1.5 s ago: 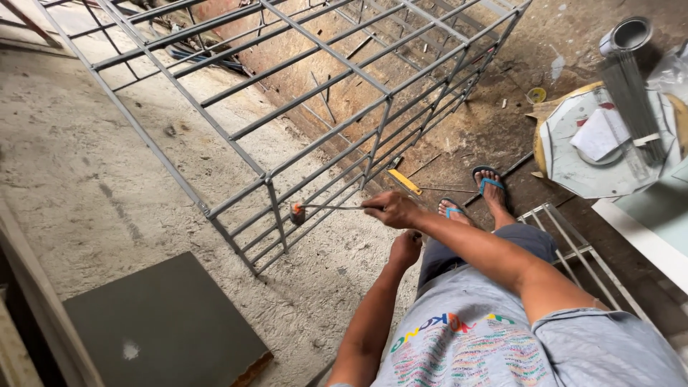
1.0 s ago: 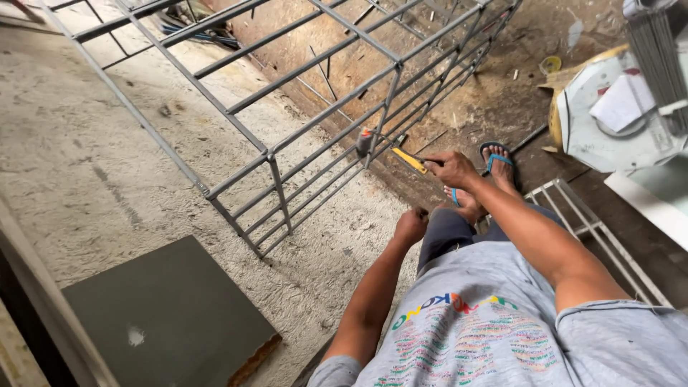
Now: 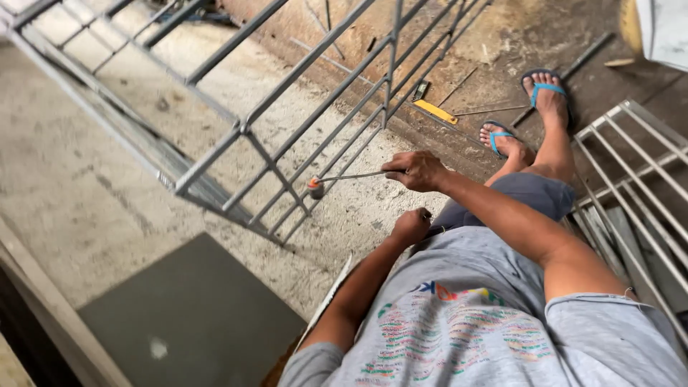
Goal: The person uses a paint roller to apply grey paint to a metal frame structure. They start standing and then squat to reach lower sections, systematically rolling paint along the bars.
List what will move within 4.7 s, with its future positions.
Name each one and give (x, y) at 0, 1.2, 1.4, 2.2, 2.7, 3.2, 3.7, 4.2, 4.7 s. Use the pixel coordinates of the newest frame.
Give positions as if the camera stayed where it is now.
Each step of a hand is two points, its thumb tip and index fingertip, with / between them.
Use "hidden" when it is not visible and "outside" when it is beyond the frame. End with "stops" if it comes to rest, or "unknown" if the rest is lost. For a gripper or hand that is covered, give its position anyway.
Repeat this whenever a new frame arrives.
small paint roller with red handle: (316, 188) (475, 37) outside outside outside outside outside outside outside
left hand: (428, 218)/(430, 216) (497, 168)/(498, 166) (517, 145)/(515, 146) (597, 89)/(599, 89) (583, 68)/(589, 61) (556, 89)/(564, 85) (511, 121)/(518, 112) (501, 133)/(506, 116) (492, 137)/(498, 122)
right hand: (385, 175)/(380, 169) (555, 77)/(549, 68) (616, 42)/(609, 29) outside outside (625, 39)/(640, 15) (520, 11)/outside outside outside

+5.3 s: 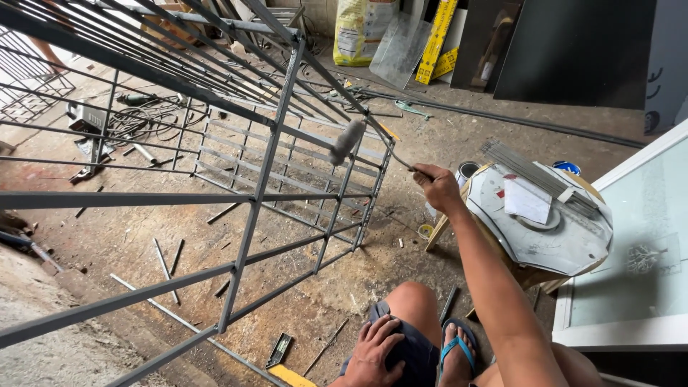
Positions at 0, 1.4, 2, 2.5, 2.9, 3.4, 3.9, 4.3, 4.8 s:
small paint roller with red handle: (348, 141) (272, 94) outside (301, 103) outside (306, 66) (334, 94) (260, 18) (331, 29)
left hand: (403, 364)/(405, 336) (407, 371)/(407, 341) (407, 372)/(409, 342) (413, 358)/(414, 341) (422, 362)/(429, 350) (414, 372)/(416, 345) (414, 369)/(416, 343) (406, 363)/(406, 338) (407, 361)/(406, 336)
right hand: (414, 176)/(411, 167) (383, 143)/(378, 128) (285, 79)/(272, 43) (397, 175)/(391, 162) (338, 136)/(329, 128) (309, 90)/(299, 73) (334, 128)/(330, 108) (257, 49)/(246, 10) (357, 180)/(354, 157)

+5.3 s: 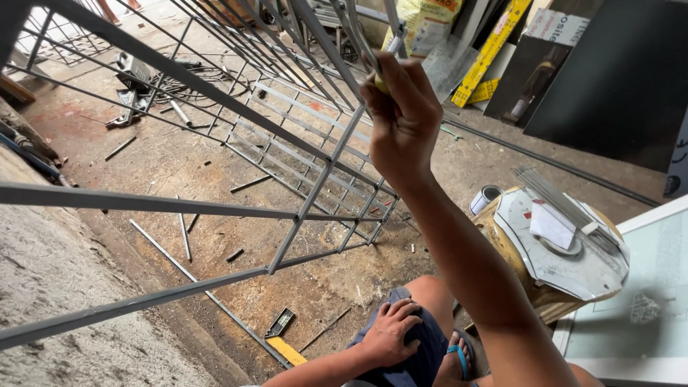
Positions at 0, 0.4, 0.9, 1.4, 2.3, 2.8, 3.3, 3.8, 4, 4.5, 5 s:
small paint roller with red handle: (368, 56) (388, 107) (382, 100) (265, 130) (298, 143) (331, 249) (63, 209) (303, 228) (305, 228) (343, 271) (307, 264)
left hand: (419, 345)/(422, 321) (417, 346)/(421, 323) (413, 345)/(417, 321) (408, 341)/(412, 316) (414, 341)/(416, 318) (409, 344)/(409, 320) (419, 340)/(415, 322) (415, 342)/(408, 327) (418, 343)/(411, 328) (415, 338)/(415, 315) (420, 343)/(419, 319)
right hand: (366, 83)/(377, 53) (424, 179)/(425, 170) (375, 125)/(388, 99) (365, 210)/(352, 197) (381, 205)/(377, 207) (368, 274)/(368, 279) (266, 244)/(255, 233) (362, 263)/(362, 257) (363, 267)/(362, 262) (398, 283)/(395, 274) (377, 274)/(372, 269)

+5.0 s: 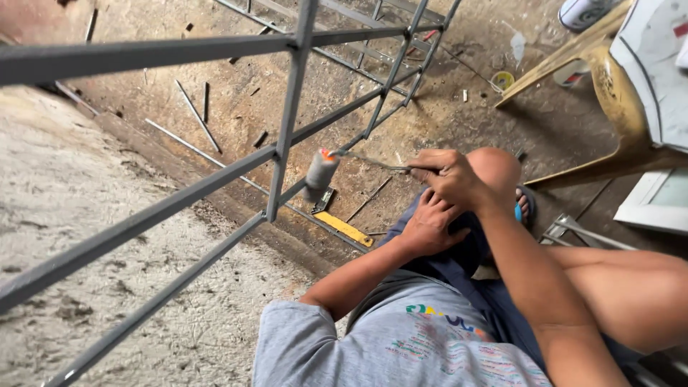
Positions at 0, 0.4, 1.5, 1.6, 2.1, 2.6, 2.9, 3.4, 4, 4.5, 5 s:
small paint roller with red handle: (321, 172) (310, 174) (372, 133) (366, 133) (326, 174) (378, 138) (375, 139) (397, 116) (399, 94) (429, 82) (407, 80)
left hand: (467, 232)/(467, 209) (477, 224)/(478, 205) (475, 219)/(478, 200) (475, 218)/(478, 199) (469, 216)/(467, 197) (470, 214)/(472, 194) (472, 213)/(474, 190) (472, 210)/(448, 206) (475, 219)/(480, 199) (446, 197)/(432, 188) (424, 204)/(422, 189)
right hand: (411, 171)/(404, 166) (414, 163)/(407, 161) (453, 86)/(437, 87) (442, 84)/(432, 88) (373, 92)/(382, 102) (467, 97)/(446, 91) (474, 140)/(462, 131) (425, 194)/(422, 186) (380, 173)/(372, 179) (409, 171)/(402, 177) (399, 159)/(392, 162)

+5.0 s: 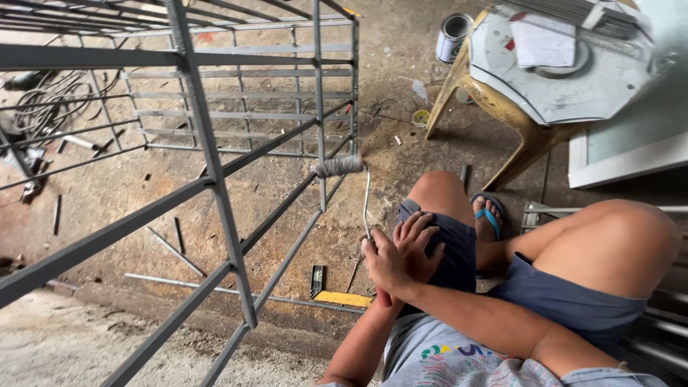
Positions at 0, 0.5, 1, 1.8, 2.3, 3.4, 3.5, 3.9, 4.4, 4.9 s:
small paint roller with red handle: (341, 166) (340, 159) (347, 108) (334, 10) (326, 15) (358, 123) (348, 128) (276, 117) (330, 110) (331, 163)
left hand: (410, 254)/(401, 241) (441, 248)/(435, 231) (440, 247)/(432, 231) (435, 243)/(431, 229) (433, 247)/(428, 233) (439, 248)/(435, 236) stops
right hand: (365, 229)/(360, 234) (361, 228)/(355, 235) (363, 186)/(356, 190) (353, 108)/(350, 115) (348, 105)/(342, 112) (422, 179)/(411, 180) (424, 155)/(419, 163) (361, 120)/(371, 134) (399, 112)/(399, 103) (392, 166)/(403, 172)

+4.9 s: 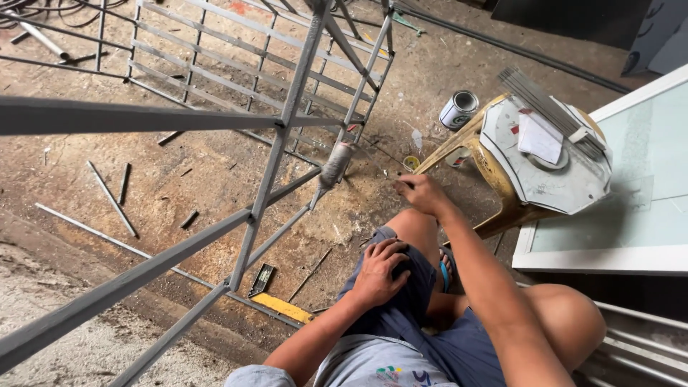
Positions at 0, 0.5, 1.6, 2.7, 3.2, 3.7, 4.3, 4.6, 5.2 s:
small paint roller with red handle: (338, 162) (292, 180) (357, 141) (345, 152) (359, 201) (309, 191) (321, 181) (348, 170) (312, 225)
left hand: (409, 276)/(407, 261) (410, 275)/(409, 260) (413, 251)/(412, 244) (416, 245)/(414, 240) (414, 248)/(412, 241) (406, 249)/(405, 241) (406, 246)/(406, 238) (407, 244)/(406, 237) (405, 247)/(400, 238)
right hand: (392, 185)/(399, 195) (368, 184)/(372, 194) (402, 152)/(403, 160) (399, 160)/(392, 161) (399, 176)/(396, 172) (369, 166)/(363, 175) (379, 161)/(364, 165) (398, 163)/(393, 162) (360, 197)/(363, 196)

